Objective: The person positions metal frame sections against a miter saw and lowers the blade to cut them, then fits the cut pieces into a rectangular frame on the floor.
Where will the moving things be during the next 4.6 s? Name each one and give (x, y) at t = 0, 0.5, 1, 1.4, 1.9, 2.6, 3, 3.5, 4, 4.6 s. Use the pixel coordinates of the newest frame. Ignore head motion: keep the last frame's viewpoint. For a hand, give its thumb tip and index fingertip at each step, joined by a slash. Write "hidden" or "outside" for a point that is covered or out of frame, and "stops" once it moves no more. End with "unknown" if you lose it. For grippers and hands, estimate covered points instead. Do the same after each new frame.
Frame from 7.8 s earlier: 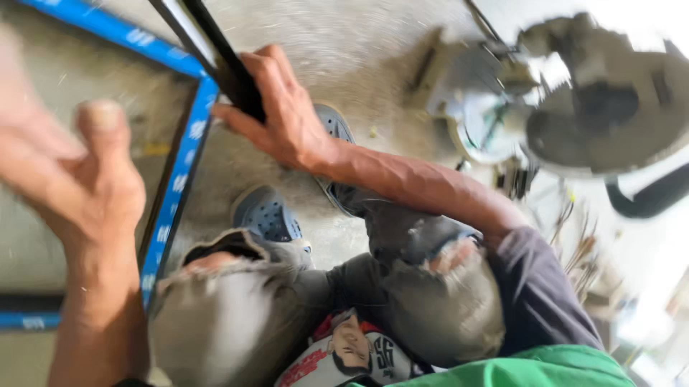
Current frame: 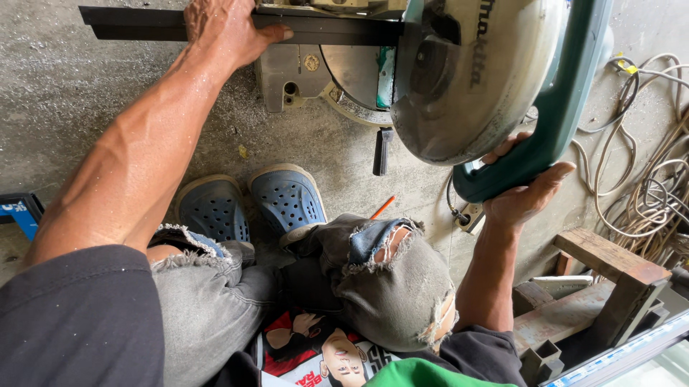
black metal frame strip: hidden (217, 48) outside outside outside outside (63, 335) (71, 324) (66, 315) (53, 311)
Makita miter saw with green handle: (479, 75) (477, 64) (393, 16) stops
right hand: (571, 175)/(516, 145) (575, 171)/(525, 134) (181, 247)/(165, 188) (11, 243)/outside outside (2, 311)/outside (38, 321)/(46, 321) (40, 313)/(54, 307) (44, 304)/(57, 301) (38, 322)/(28, 309)

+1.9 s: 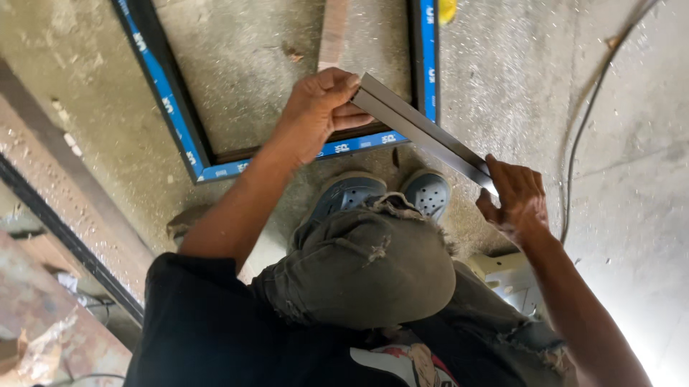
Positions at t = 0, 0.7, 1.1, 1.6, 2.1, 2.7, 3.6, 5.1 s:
black metal frame strip: (425, 134) (341, 117) (316, 145) (318, 144) (327, 139) (336, 132) (332, 133) (347, 136)
left hand: (359, 91)/(362, 94) (232, 122)/(233, 120) (324, 159)/(308, 144) (324, 149)/(313, 142) (326, 148)/(315, 139) (332, 148)/(313, 134) (315, 156)/(308, 136) (323, 159)/(316, 142)
right hand: (487, 193)/(487, 166) (411, 157)/(407, 143) (351, 140)/(341, 138) (352, 136)/(348, 141) (356, 136)/(349, 140) (342, 134)/(350, 123) (346, 134)/(356, 128) (357, 135)/(360, 137)

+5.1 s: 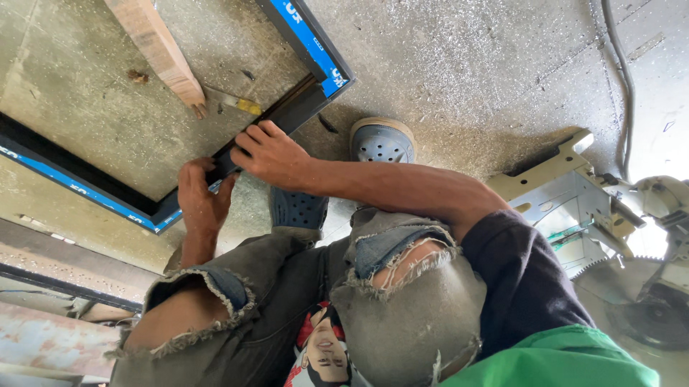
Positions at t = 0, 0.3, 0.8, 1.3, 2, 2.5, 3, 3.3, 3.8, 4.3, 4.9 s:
black metal frame strip: (239, 153) (237, 152) (237, 154) (294, 139) (238, 215) (228, 144) (462, 5) (474, 14) (476, 20) (481, 23) (555, 116)
notched wooden plank: (156, 43) (156, 43) (156, 43) (156, 43) (165, 50) (406, 128) (644, 206) (612, 175) (605, 160) (586, 163) (504, 371)
left hand: (239, 180)/(213, 173) (238, 181)/(214, 179) (239, 181)/(214, 182) (284, 161)/(270, 126) (242, 244)/(229, 224) (242, 166)/(244, 147) (441, 6)/outside (473, 85)/(505, 71) (493, 69)/(500, 72) (501, 74)/(499, 79) (556, 174)/(571, 190)
right hand: (236, 156)/(241, 156) (235, 157)/(241, 158) (236, 161)/(240, 159) (430, 125)/(432, 118) (188, 66)/(114, 80) outside (632, 181)/outside (590, 163)/(583, 174) (574, 148)/(576, 150) (551, 148)/(591, 147) (458, 336)/(468, 340)

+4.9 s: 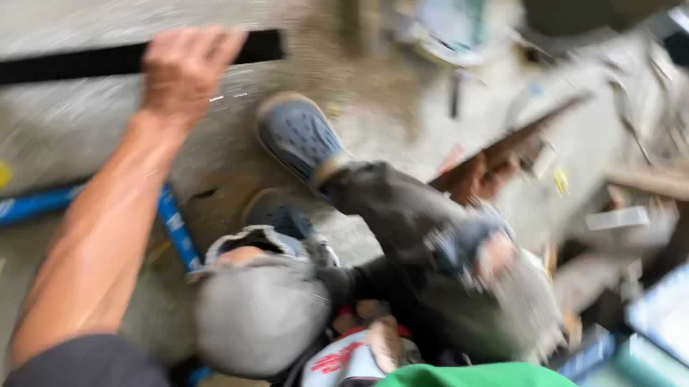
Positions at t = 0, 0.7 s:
black metal frame strip: (118, 60) (297, 118)
notched wooden plank: (511, 145) (513, 160)
left hand: (223, 47)/(245, 33) (351, 141)/(374, 107)
right hand: (448, 177)/(466, 164) (398, 122)/(386, 99)

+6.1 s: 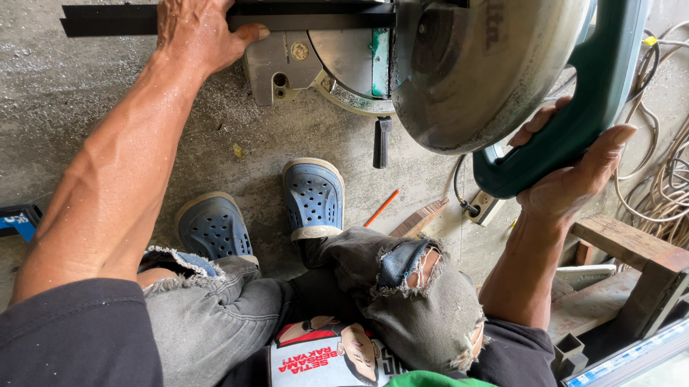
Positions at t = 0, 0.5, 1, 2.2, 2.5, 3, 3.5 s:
black metal frame strip: hidden hidden (233, 18) (232, 15) (231, 15) (143, 90) outside
Makita miter saw with green handle: (484, 65) (484, 65) (482, 63) (475, 58) (467, 60) (485, 39) (275, 196)
right hand: (626, 140)/(555, 109) (623, 140)/(551, 109) (617, 141)/(548, 110) (588, 149)/(531, 117) (569, 152)/(521, 119) (645, 135)/(579, 90) (215, 111)/(70, 91)

